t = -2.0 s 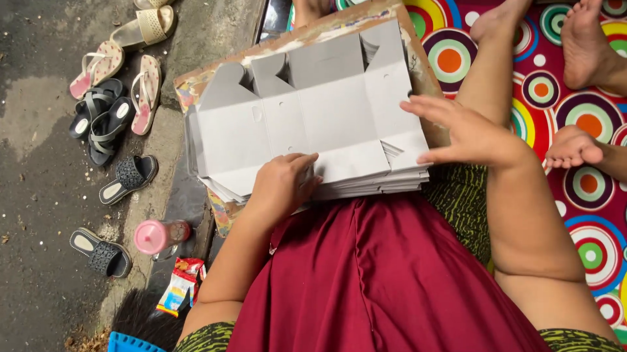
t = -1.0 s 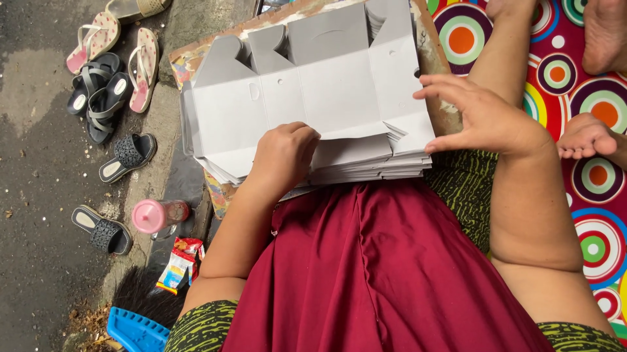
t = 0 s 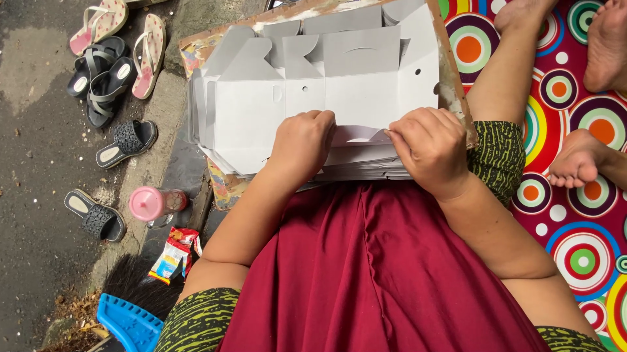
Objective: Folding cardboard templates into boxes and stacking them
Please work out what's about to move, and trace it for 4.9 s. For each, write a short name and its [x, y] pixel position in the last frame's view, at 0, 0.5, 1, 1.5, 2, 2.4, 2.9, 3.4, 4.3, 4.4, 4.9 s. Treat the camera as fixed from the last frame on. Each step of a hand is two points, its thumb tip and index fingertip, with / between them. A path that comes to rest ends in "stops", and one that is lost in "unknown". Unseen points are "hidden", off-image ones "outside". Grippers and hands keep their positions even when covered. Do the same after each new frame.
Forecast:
white cardboard box template: [325, 100] [319, 98] [314, 85] [316, 84] [311, 81] [310, 81] [305, 86] [324, 74] [339, 71] [342, 68] [343, 75]
left hand: [325, 126]/[326, 133] [326, 126]/[329, 130] [349, 118]/[347, 123] [355, 110]/[353, 116] [351, 112]/[351, 116] [325, 164]/[321, 127] [285, 133]/[281, 141] [307, 109]/[313, 112] [368, 139]/[374, 110] [352, 171]/[356, 155] [346, 159]/[337, 115]
right hand: [389, 128]/[392, 129] [386, 120]/[386, 126] [377, 117]/[383, 124] [381, 105]/[386, 115] [392, 105]/[398, 111] [386, 102]/[388, 103] [378, 101]/[379, 105] [362, 116]/[357, 125] [375, 118]/[373, 122] [372, 110]/[367, 113] [342, 153]/[338, 151]

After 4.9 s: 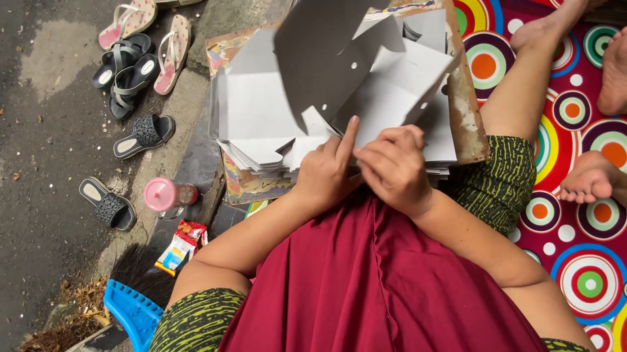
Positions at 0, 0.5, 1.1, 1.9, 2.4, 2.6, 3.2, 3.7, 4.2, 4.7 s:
white cardboard box template: [364, 83] [390, 105] [382, 120] [375, 110] [373, 109] [367, 108] [359, 110] [364, 111] [353, 103] [342, 97]
left hand: [360, 165]/[356, 121] [294, 181]/[315, 133] [375, 159]/[351, 77] [353, 144]/[339, 96] [344, 139]/[340, 96] [335, 140]/[319, 91] [328, 137]/[313, 91] [312, 149]/[325, 92] [334, 142]/[323, 101] [324, 126]/[303, 116]
right hand: [359, 157]/[356, 155] [452, 142]/[492, 84] [388, 163]/[384, 142] [390, 132]/[397, 124] [371, 146]/[379, 133] [370, 154]/[394, 119] [356, 165]/[372, 107] [358, 148]/[368, 132] [349, 168]/[353, 117] [343, 160]/[345, 129]

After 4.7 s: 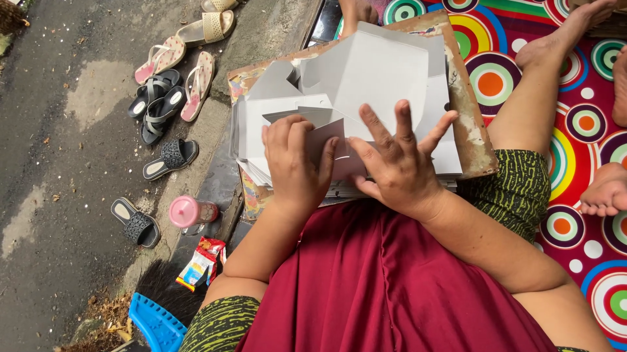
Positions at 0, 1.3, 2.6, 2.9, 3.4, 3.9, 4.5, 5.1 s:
white cardboard box template: [348, 112] [352, 103] [350, 105] [345, 107] [365, 92] [373, 102] [375, 102] [393, 112]
left hand: [332, 139]/[312, 130] [355, 147]/[339, 114] [320, 65]/[324, 66] [316, 77]/[307, 79] [325, 72]/[338, 57] [327, 89]/[334, 86] [334, 99]/[337, 90] [377, 110]/[376, 69]
right hand: [352, 171]/[352, 141] [439, 123]/[470, 69] [373, 128]/[371, 93] [370, 131]/[357, 119] [411, 104]/[401, 71] [410, 119]/[418, 72] [420, 123]/[414, 80] [428, 131]/[431, 81]

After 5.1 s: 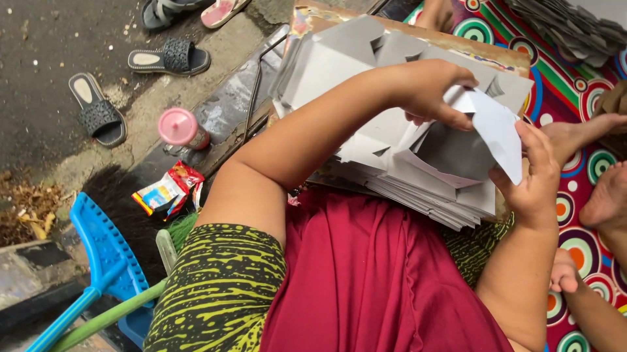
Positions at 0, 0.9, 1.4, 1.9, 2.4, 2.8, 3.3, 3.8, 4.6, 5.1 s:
white cardboard box template: [468, 137] [457, 136] [463, 126] [463, 126] [441, 143] hidden hidden hidden hidden hidden
white cardboard box template: [397, 117] [397, 117] [397, 117] [397, 117] [397, 117] [397, 117] [397, 116] [408, 119] [425, 132] [422, 126]
left hand: [466, 130]/[474, 86] [439, 135]/[452, 85] [417, 150]/[439, 109] [411, 147]/[438, 114] [390, 179]/[424, 138] [383, 180]/[395, 157] [387, 160]/[398, 155] [401, 187]/[414, 157] [419, 157]/[417, 158] [424, 156]/[425, 156]
right hand: [490, 170]/[518, 125] [502, 185]/[538, 125] [489, 174]/[496, 144] [481, 175]/[485, 146] [486, 139]/[526, 106] outside [488, 216]/[500, 176] [529, 184]/[522, 184] [511, 176]/[511, 181] [490, 181]/[497, 175]

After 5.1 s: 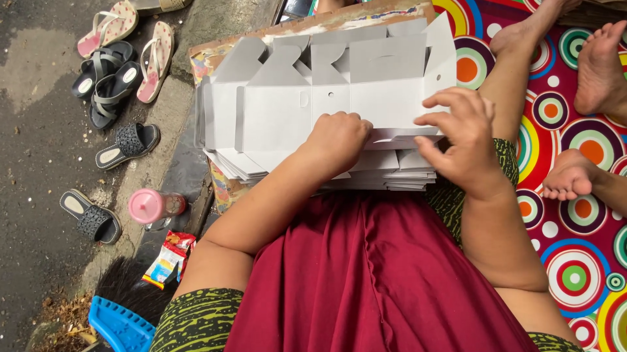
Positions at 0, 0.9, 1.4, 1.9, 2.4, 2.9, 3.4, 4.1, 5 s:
white cardboard box template: [348, 106] [326, 104] [336, 98] [333, 93] [333, 93] [333, 93] [337, 99] [327, 95] [340, 107]
left hand: [356, 136]/[358, 134] [317, 136]/[314, 147] [348, 130]/[352, 128] [362, 136]/[362, 140] [365, 137]/[372, 137] [377, 130]/[390, 117] [353, 187]/[363, 165] [344, 172]/[328, 160] [313, 140]/[251, 85]
right hand: [413, 136]/[416, 128] [381, 132]/[383, 138] [379, 140]/[379, 146] [390, 134]/[391, 140] [389, 133]/[396, 138] [383, 138]/[386, 138] [380, 141]/[381, 143] [356, 192]/[363, 175] [401, 151]/[402, 145]

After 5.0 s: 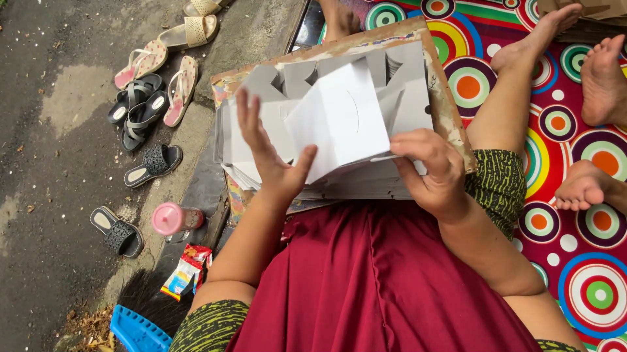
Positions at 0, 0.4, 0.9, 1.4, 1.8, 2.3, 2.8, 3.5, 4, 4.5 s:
white cardboard box template: [341, 119] [357, 135] [358, 96] [360, 102] [359, 99] [364, 98] [364, 96] [360, 94] [353, 93] [348, 97]
left hand: [315, 146]/[262, 100] [348, 152]/[325, 132] [365, 127]/[340, 125] [336, 147]/[331, 156] [353, 127]/[344, 133] [365, 132]/[361, 141] [367, 132]/[362, 142] [365, 123]/[366, 130] [339, 148]/[332, 151] [328, 133]/[323, 140]
right hand: [396, 154]/[396, 148] [377, 179]/[366, 181] [402, 144]/[393, 139] [389, 149]/[384, 147] [379, 141]/[385, 135] [388, 126]/[392, 122] [388, 120]/[390, 128] [372, 127]/[374, 134] stops

